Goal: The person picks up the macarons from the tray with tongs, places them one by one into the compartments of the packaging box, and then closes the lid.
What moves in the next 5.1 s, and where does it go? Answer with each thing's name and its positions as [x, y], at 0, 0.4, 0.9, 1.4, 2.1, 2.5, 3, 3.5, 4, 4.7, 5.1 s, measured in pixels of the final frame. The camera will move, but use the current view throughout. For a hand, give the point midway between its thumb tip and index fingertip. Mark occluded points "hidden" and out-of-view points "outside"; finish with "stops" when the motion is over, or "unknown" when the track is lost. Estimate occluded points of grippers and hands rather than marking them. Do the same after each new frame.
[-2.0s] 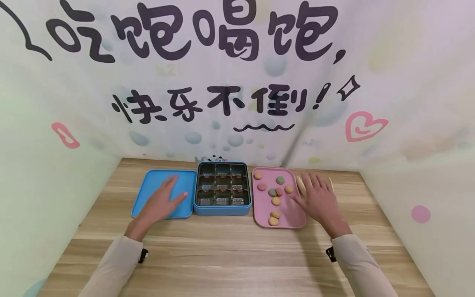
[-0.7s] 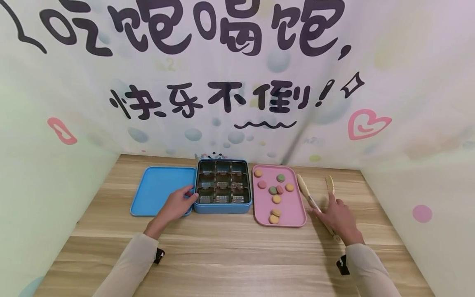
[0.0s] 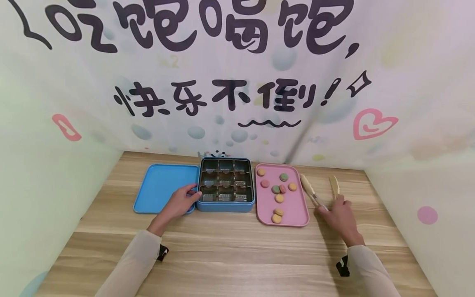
cream-tipped metal tongs: [325, 200] [320, 189] [288, 183] [278, 181] [279, 178] [272, 173] [262, 175] [267, 175] [282, 187] [281, 190] [281, 185]
yellow macaron: [261, 172] [261, 172] [261, 172] [261, 172] [262, 168] [255, 160] [245, 165] [243, 172] stops
right hand: [326, 206] [319, 197] [292, 193] [284, 194] [286, 190] [278, 188] [267, 190] [274, 190] [288, 194] stops

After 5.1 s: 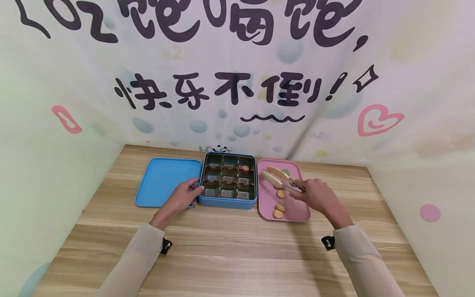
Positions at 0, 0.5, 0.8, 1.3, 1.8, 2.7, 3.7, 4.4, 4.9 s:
cream-tipped metal tongs: [284, 181] [280, 178] [274, 179] [268, 182] [268, 182] [295, 179] [297, 181] [284, 180] [274, 187]
pink macaron: [266, 172] [260, 165] [253, 168] [248, 172] [245, 181] stops
green macaron: [286, 172] [286, 172] [286, 172] [286, 172] [286, 172] [286, 172] [285, 171] [268, 168] [253, 175]
right hand: [290, 193] [288, 193] [279, 191] [276, 195] [275, 196] [300, 188] [303, 194] [292, 194] [281, 192]

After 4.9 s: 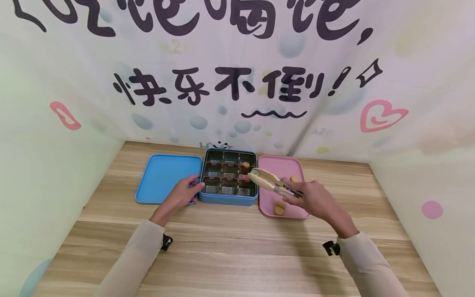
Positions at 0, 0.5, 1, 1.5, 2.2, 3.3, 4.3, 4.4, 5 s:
cream-tipped metal tongs: [275, 184] [271, 191] [272, 188] [292, 184] [307, 187] [291, 182] [257, 190] [255, 190] [261, 186]
green macaron: [254, 172] [248, 185] [245, 193] stops
pink macaron: [286, 180] [286, 180] [286, 180] [286, 180] [286, 180] [270, 170] [235, 179] [233, 180] [227, 193]
right hand: [282, 189] [281, 198] [281, 195] [298, 191] [314, 195] [298, 190] [264, 199] [262, 199] [269, 194]

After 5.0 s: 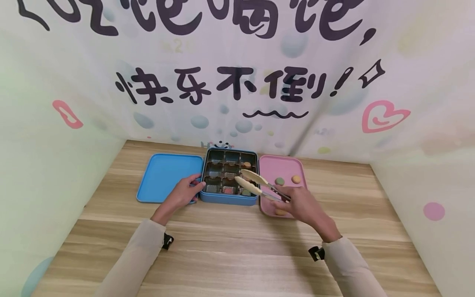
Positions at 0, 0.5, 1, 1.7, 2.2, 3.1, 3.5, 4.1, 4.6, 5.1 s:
cream-tipped metal tongs: [262, 186] [289, 188] [295, 192] [294, 189] [285, 180] [249, 180] [247, 180] [258, 178] [285, 181] [306, 187]
green macaron: [280, 181] [280, 181] [280, 181] [279, 180] [268, 167] [230, 167] [230, 172] [230, 177] stops
right hand: [270, 195] [297, 195] [301, 200] [300, 196] [291, 189] [256, 187] [254, 189] [265, 188] [291, 191] [315, 203]

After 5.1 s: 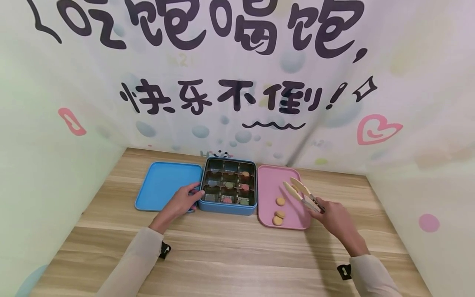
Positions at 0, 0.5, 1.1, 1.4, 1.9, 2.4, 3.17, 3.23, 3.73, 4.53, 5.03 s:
cream-tipped metal tongs: [304, 196] [307, 198] [307, 199] [305, 200] [296, 192] [273, 179] [247, 174] [246, 174] [243, 174] [249, 173] [270, 183]
yellow macaron: [294, 189] [294, 189] [294, 187] [292, 187] [284, 179] [260, 167] [233, 163] [233, 163] [230, 163] [231, 172] [231, 172]
right hand: [312, 212] [316, 214] [314, 214] [310, 213] [299, 201] [278, 192] [253, 187] [251, 186] [247, 184] [254, 187] [275, 195]

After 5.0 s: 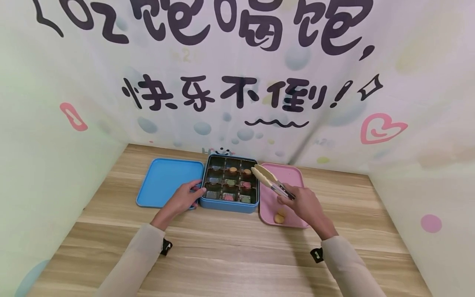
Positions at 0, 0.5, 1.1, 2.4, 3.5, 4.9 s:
cream-tipped metal tongs: [272, 181] [287, 195] [303, 206] [294, 192] [256, 172] [238, 172]
yellow macaron: [282, 199] [282, 199] [282, 199] [273, 179] [239, 160] [218, 167]
right hand: [277, 194] [294, 203] [311, 214] [302, 201] [262, 183] [245, 179]

